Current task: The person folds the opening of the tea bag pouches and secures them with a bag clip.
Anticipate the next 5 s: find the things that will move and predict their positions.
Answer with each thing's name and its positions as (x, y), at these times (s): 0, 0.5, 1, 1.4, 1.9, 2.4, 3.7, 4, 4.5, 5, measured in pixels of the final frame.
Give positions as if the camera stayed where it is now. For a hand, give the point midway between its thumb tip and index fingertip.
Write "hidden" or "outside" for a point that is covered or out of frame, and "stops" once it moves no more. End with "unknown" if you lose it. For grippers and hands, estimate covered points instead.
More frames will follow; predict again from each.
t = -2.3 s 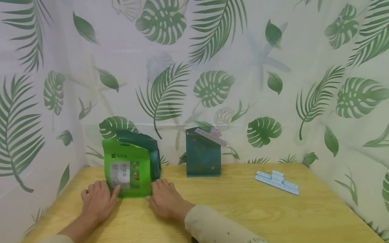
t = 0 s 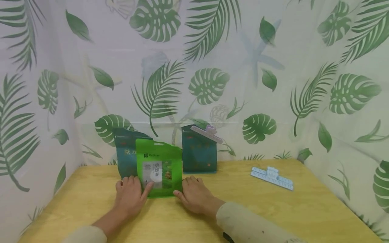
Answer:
bright green tea pouch: (160, 169) (170, 169) (182, 169) (193, 169) (196, 170) stops
left hand: (156, 180) (166, 178) (176, 179) (185, 178) (186, 171) (199, 135) (206, 149) stops
right hand: (187, 182) (196, 182) (206, 182) (215, 183) (221, 169) (217, 150) (217, 152) (223, 150) (260, 154) (269, 171)

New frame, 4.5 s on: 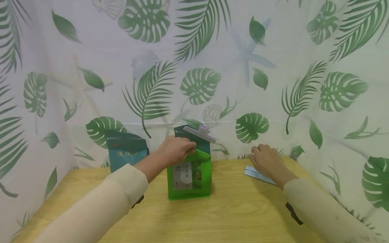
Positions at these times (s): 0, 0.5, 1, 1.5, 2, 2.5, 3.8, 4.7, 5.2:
light blue bag clip: (260, 176) (261, 176) (260, 175) (239, 160) (227, 159) (213, 158) (197, 150) (199, 145) (199, 145)
left hand: (199, 150) (200, 151) (200, 151) (201, 150) (201, 151) (199, 150) (181, 144) (179, 172) (182, 172)
right hand: (254, 153) (262, 170) (260, 168) (242, 154) (232, 153) (220, 151) (211, 151) (213, 176) (216, 176)

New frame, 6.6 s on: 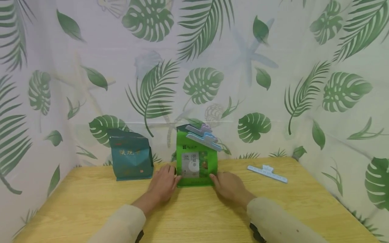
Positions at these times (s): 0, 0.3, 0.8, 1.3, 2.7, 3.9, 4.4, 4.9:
dark teal tea pouch: (132, 157) (132, 157) (132, 157) (132, 157) (132, 163) (135, 180) (141, 183) (151, 185)
left hand: (185, 170) (178, 172) (162, 173) (138, 172) (129, 170) (131, 180) (137, 184) (146, 186)
right hand: (219, 176) (215, 177) (199, 181) (184, 183) (169, 178) (166, 190) (171, 192) (180, 194)

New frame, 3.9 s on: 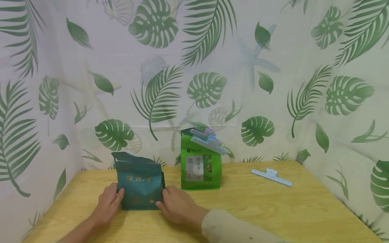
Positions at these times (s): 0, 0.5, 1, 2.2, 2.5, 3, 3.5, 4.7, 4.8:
dark teal tea pouch: (140, 182) (146, 185) (156, 187) (194, 184) (201, 182) (205, 182) stops
left hand: (136, 183) (142, 187) (151, 189) (184, 187) (191, 187) (195, 181) (200, 152) (212, 154) (212, 156)
right hand: (170, 193) (176, 195) (185, 197) (219, 196) (225, 194) (230, 189) (229, 166) (225, 163) (224, 164)

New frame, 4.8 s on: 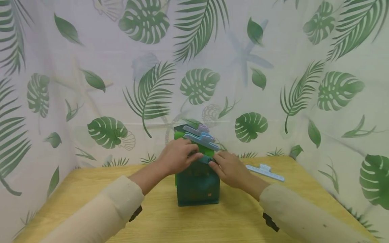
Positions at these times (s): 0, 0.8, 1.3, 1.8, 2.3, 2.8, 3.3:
light blue bag clip: (265, 172) (265, 172) (255, 169) (256, 172) (242, 170) (229, 161) (218, 162)
right hand: (217, 161) (246, 155) (262, 162) (262, 167) (249, 162) (244, 155) (233, 157)

